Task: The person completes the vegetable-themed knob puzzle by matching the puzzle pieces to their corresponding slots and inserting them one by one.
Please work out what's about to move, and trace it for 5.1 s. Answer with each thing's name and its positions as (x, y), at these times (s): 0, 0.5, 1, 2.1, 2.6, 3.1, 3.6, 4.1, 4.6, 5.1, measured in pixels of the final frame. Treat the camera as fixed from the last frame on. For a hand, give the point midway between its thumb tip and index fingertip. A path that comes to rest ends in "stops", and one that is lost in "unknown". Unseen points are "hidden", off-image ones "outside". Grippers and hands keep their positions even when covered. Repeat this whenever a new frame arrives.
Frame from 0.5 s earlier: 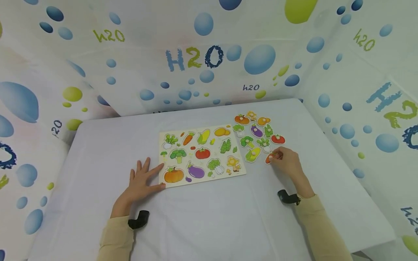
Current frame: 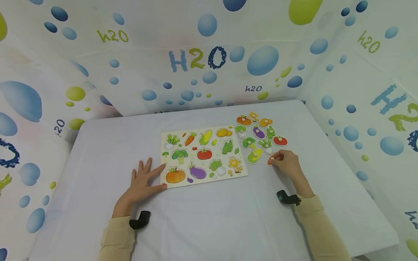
orange carrot puzzle piece: (272, 159) (274, 160) (238, 140) (188, 141) stops
right hand: (267, 160) (269, 159) (233, 139) (183, 140) (183, 142) (190, 139) (235, 137) (251, 154) (250, 157) (250, 158)

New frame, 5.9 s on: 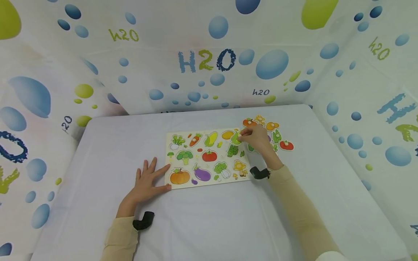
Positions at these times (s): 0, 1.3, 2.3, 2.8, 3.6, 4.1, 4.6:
yellow corn puzzle piece: (238, 138) (210, 140) stops
right hand: (234, 137) (206, 139) (207, 137) (239, 135) (282, 143) stops

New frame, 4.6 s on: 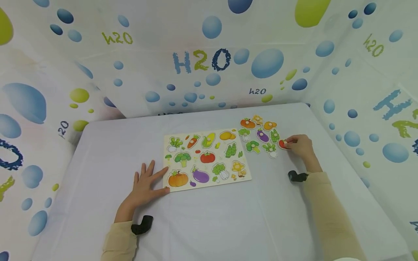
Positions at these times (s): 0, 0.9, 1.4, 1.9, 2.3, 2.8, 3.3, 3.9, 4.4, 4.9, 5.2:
red tomato puzzle piece: (285, 144) (238, 141) (212, 150) (206, 157) stops
right hand: (280, 143) (234, 140) (208, 150) (203, 156) (202, 157) (201, 157) (227, 149) (268, 144) (266, 149) stops

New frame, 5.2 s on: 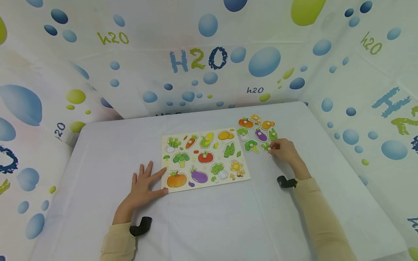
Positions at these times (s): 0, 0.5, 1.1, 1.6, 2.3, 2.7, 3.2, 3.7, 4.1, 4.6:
white radish puzzle piece: (268, 148) (257, 139) (198, 136) (173, 144) stops
right hand: (265, 150) (252, 140) (194, 138) (169, 143) (167, 146) (168, 146) (176, 139) (228, 129) (249, 140) (246, 145)

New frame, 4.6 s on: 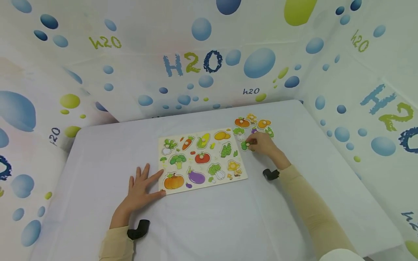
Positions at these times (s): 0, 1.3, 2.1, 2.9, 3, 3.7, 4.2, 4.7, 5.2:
green broccoli puzzle piece: (247, 146) (215, 140) (175, 158) stops
right hand: (242, 145) (210, 140) (171, 159) (171, 159) (171, 159) (182, 155) (250, 130) (266, 130) (264, 132)

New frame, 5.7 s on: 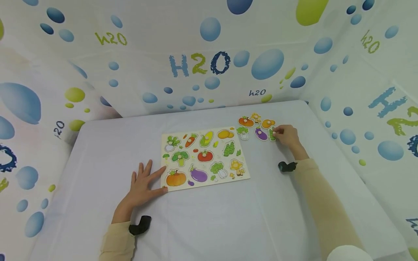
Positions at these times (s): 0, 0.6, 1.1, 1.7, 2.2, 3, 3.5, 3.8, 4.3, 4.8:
green pea pods puzzle piece: (272, 133) (268, 131) (242, 140) (229, 148) stops
right hand: (269, 132) (265, 130) (238, 139) (225, 149) (224, 148) (225, 148) (251, 129) (256, 131) stops

